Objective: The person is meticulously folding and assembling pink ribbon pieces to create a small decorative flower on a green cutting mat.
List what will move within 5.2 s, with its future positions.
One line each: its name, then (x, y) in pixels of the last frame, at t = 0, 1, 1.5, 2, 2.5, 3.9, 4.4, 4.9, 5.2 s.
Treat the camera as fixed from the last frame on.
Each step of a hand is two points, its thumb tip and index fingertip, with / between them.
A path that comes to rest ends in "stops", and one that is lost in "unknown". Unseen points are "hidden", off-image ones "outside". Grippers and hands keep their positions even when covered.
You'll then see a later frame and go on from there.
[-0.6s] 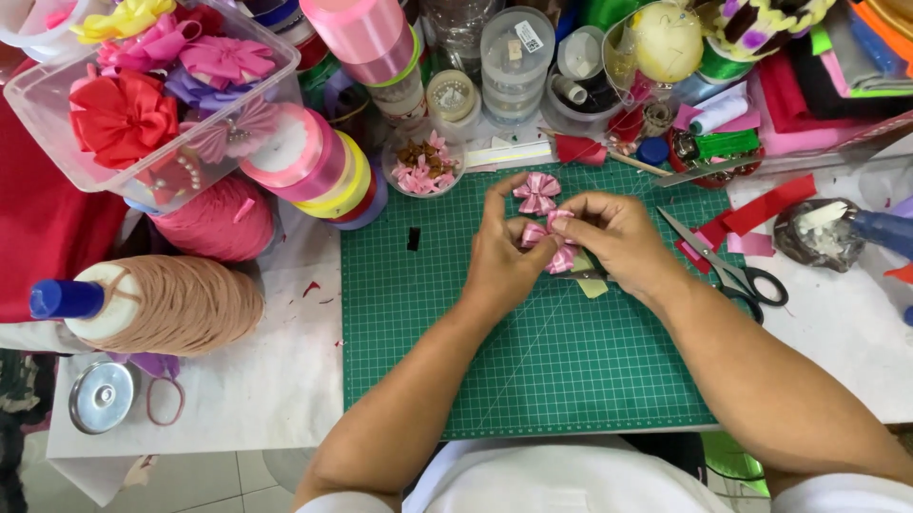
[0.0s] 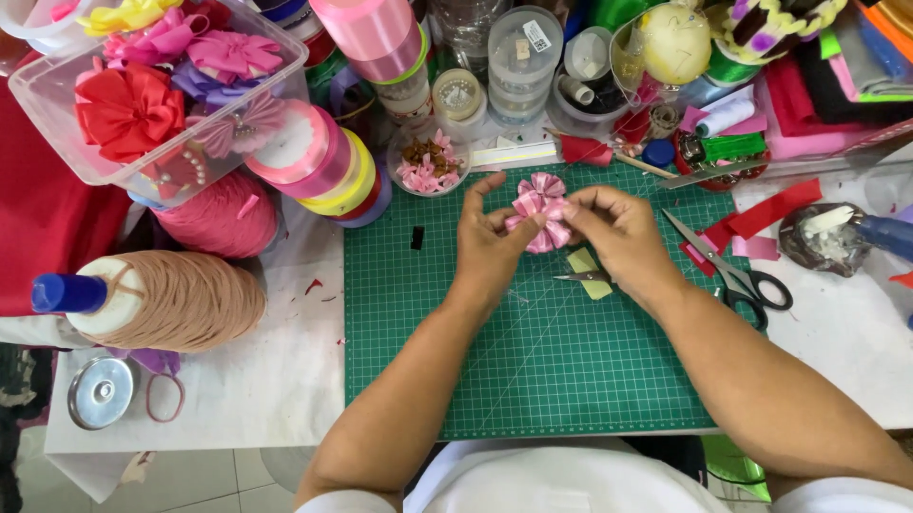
pink ribbon bow: (539, 224) (534, 205) (503, 191) (501, 187) (534, 211) (549, 215) (534, 202) (517, 192) (517, 193)
pink ribbon bow: (541, 188) (542, 189) (542, 189) (573, 194) (559, 201) hidden hidden hidden hidden
left hand: (543, 217)/(503, 176) (531, 205)/(509, 179) (510, 189)/(476, 163) (506, 185)/(480, 163) (541, 204)/(540, 184) (551, 223)/(520, 175) (533, 208)/(488, 167) (514, 199)/(468, 159) (514, 200)/(462, 158)
right hand: (565, 209)/(560, 209) (583, 197)/(573, 198) (545, 208)/(554, 179) (572, 198)/(586, 193) (559, 209)/(565, 208) (561, 208)/(563, 206) (537, 247)/(541, 247) (597, 186)/(590, 203) (602, 186)/(611, 152)

